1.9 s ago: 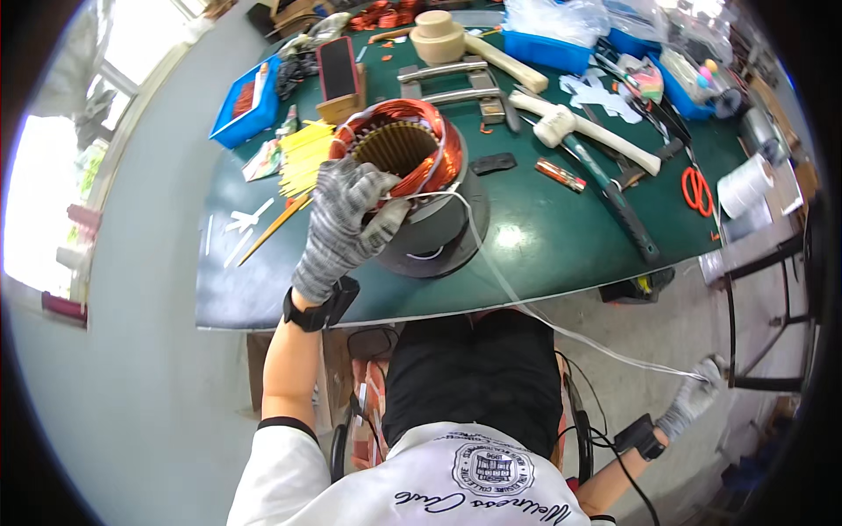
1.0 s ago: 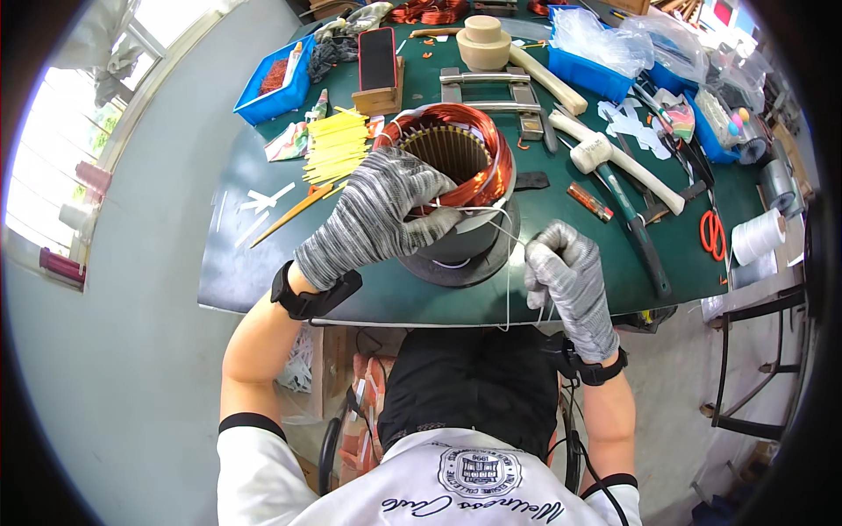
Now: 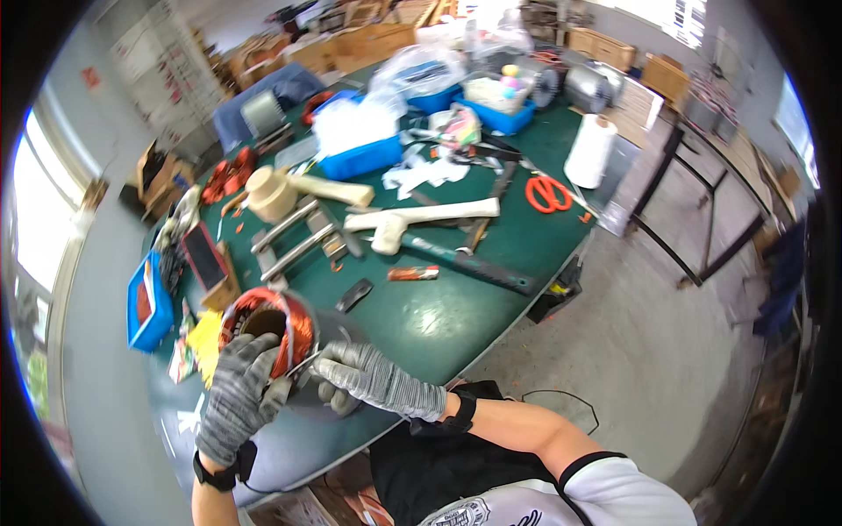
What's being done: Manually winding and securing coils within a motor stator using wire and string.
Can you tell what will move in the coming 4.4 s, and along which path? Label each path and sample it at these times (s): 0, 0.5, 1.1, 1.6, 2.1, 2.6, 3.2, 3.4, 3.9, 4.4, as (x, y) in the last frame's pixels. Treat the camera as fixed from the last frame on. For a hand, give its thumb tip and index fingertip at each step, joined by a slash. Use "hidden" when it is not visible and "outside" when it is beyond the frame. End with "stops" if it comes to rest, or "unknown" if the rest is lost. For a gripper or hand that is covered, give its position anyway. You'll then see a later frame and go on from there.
motor stator with copper windings: (276, 339) (290, 326) (293, 334) (298, 334) (293, 316) (275, 339) (272, 336) stops
white lacing string: (305, 366) (289, 407) (462, 383) (473, 387) (391, 378) (369, 418) (367, 414) (369, 398) (371, 438) (378, 397)
left hand: (286, 383)/(273, 345) (252, 349)/(190, 326) (283, 369)/(267, 336) (283, 364)/(271, 334) (302, 356)/(298, 329) (295, 370)/(286, 342) (309, 373)/(310, 349) (296, 365)/(298, 344) (306, 339)/(290, 337) (290, 356)/(279, 340)
right hand: (326, 377)/(321, 380) (259, 340)/(224, 325) (651, 360)/(651, 357) (671, 380)/(669, 379) (466, 324)/(453, 325) (374, 390)/(362, 396) (248, 296)/(229, 280) (319, 310)/(323, 300) (316, 332)/(304, 348) (319, 307)/(319, 339)

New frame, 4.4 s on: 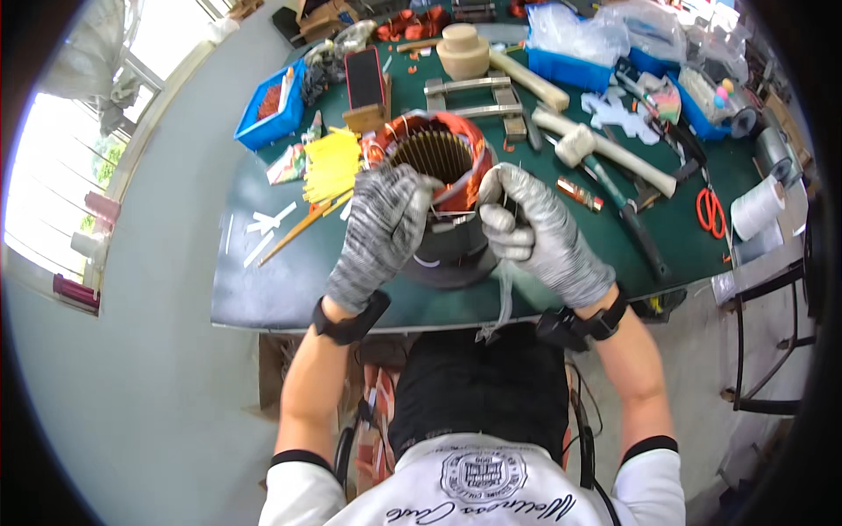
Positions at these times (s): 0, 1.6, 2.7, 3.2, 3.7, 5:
white lacing string: (503, 292) (540, 267) (514, 279) (487, 337) (482, 289) (437, 230)
left hand: (434, 207)/(434, 185) (475, 225)/(468, 174) (453, 213)/(463, 157) (452, 217)/(454, 172) (437, 212)/(442, 177) (440, 183)/(416, 122)
right hand: (506, 172)/(487, 202) (625, 334)/(626, 343) (487, 254)/(499, 227) (507, 204)/(492, 213) (502, 150)/(479, 166) (482, 223)/(466, 190)

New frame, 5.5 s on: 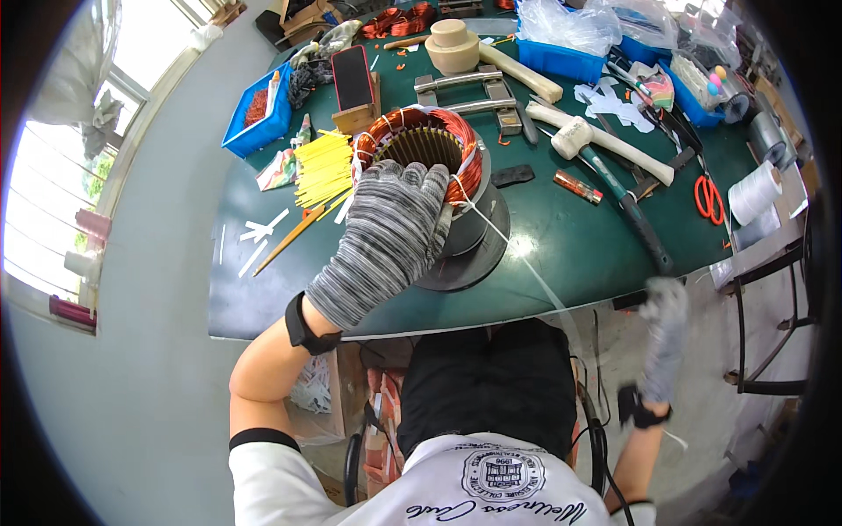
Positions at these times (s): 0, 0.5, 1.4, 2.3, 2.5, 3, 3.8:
white lacing string: (539, 283) (477, 337) (520, 243) (479, 236) (484, 288) (569, 281) (500, 329)
left hand: (438, 211)/(439, 174) (441, 213)/(431, 168) (433, 209)/(429, 187) (429, 210)/(420, 146) (428, 209)/(399, 121) (428, 217)/(423, 181) (427, 214)/(427, 172)
right hand: (654, 316)/(655, 302) (458, 217)/(442, 213) (571, 147)/(573, 119) (483, 262)/(479, 227) (472, 271)/(456, 229) (716, 362)/(710, 346) (464, 230)/(452, 245)

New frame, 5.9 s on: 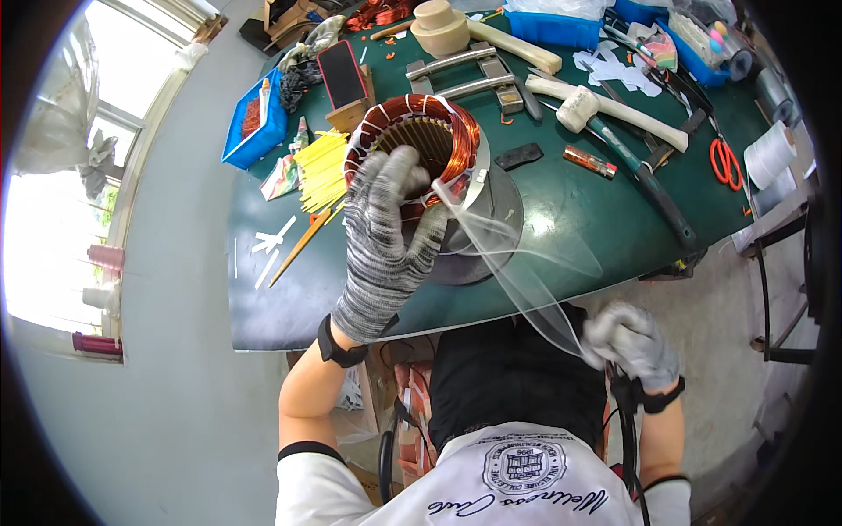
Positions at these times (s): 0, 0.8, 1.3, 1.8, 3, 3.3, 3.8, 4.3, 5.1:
white lacing string: (513, 270) (470, 237) (447, 255) (526, 182) (483, 214) (525, 202) (503, 225) (564, 271) (476, 257)
left hand: (432, 216)/(398, 162) (432, 216)/(441, 192) (429, 211)/(421, 201) (428, 200)/(422, 180) (429, 198)/(395, 132) (427, 194)/(351, 117) (435, 202)/(423, 169) (433, 208)/(434, 197) (446, 218)/(451, 206)
right hand: (605, 319)/(594, 319) (493, 260)/(463, 258) (449, 164)/(440, 188) (560, 129)/(547, 104) (483, 242)/(478, 200) (424, 186)/(396, 150) (534, 271)/(509, 254) (703, 277)/(697, 260) (527, 190)/(509, 198)

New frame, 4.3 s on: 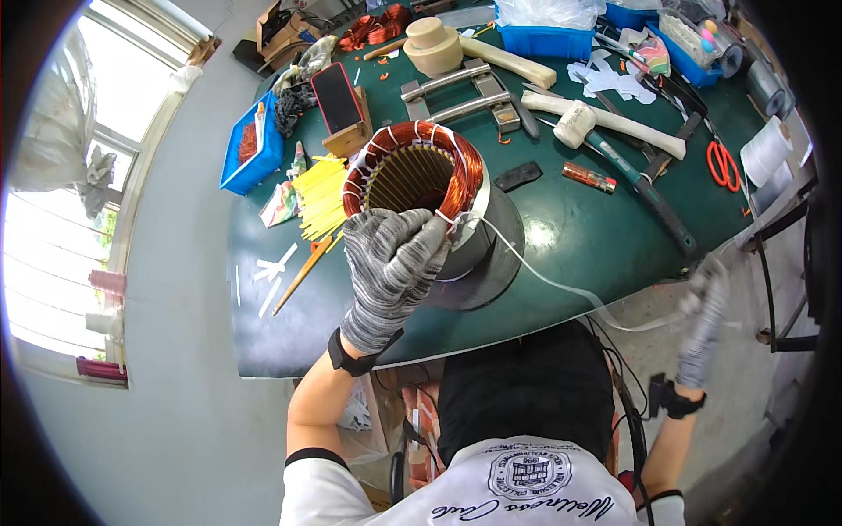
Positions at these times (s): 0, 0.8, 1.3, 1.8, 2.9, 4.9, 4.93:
white lacing string: (566, 287) (480, 288) (515, 259) (603, 222) (464, 296) (484, 221) (489, 224)
left hand: (434, 238)/(435, 228) (447, 246)/(452, 235) (438, 232)/(429, 193) (428, 239)/(433, 222) (438, 238)/(446, 188) (436, 239)/(435, 200) (438, 240)/(438, 200)
right hand: (705, 282)/(698, 265) (528, 216)/(511, 227) (494, 149)/(480, 186) (665, 195)/(658, 173) (485, 263)/(486, 251) (512, 243)/(510, 237) (530, 245)/(521, 247)

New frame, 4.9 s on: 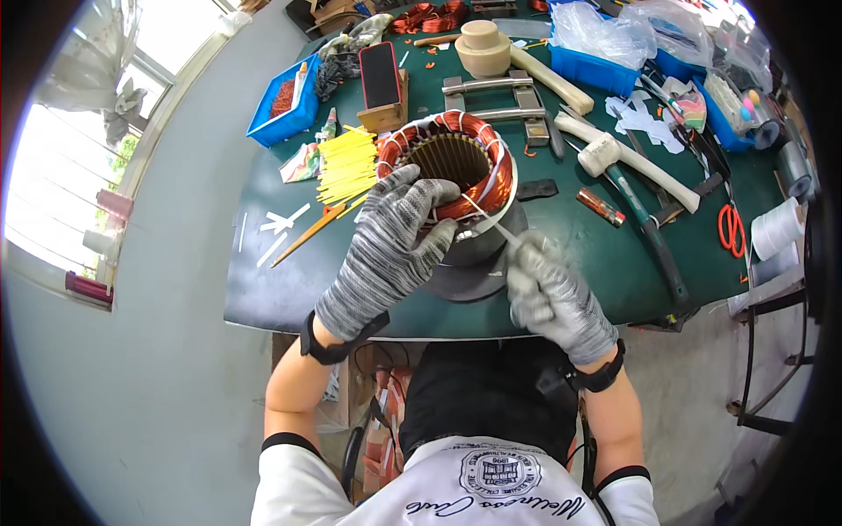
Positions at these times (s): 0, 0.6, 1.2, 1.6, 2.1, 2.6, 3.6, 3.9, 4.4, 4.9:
motor stator with copper windings: (447, 176) (440, 179) (452, 177) (450, 177) (451, 175) (455, 172) (456, 176) (435, 195) stops
white lacing string: (497, 226) (467, 297) (544, 209) (563, 264) (476, 293) (572, 294) (450, 306) (449, 305) (444, 317) (466, 247)
left hand: (446, 229)/(455, 193) (442, 213)/(435, 201) (462, 226)/(456, 198) (461, 226)/(459, 191) (460, 217)/(410, 126) (461, 225)/(453, 177) (459, 222)/(467, 162) (432, 247)/(434, 193) (448, 245)/(443, 206) (429, 242)/(440, 197)
right hand: (531, 254)/(522, 254) (511, 214)/(504, 233) (576, 178)/(572, 155) (496, 243)/(485, 196) (495, 258)/(490, 221) (696, 366)/(692, 352) (460, 265)/(488, 229) (467, 279)/(470, 280) (489, 249)/(480, 267) (466, 251)/(459, 219)

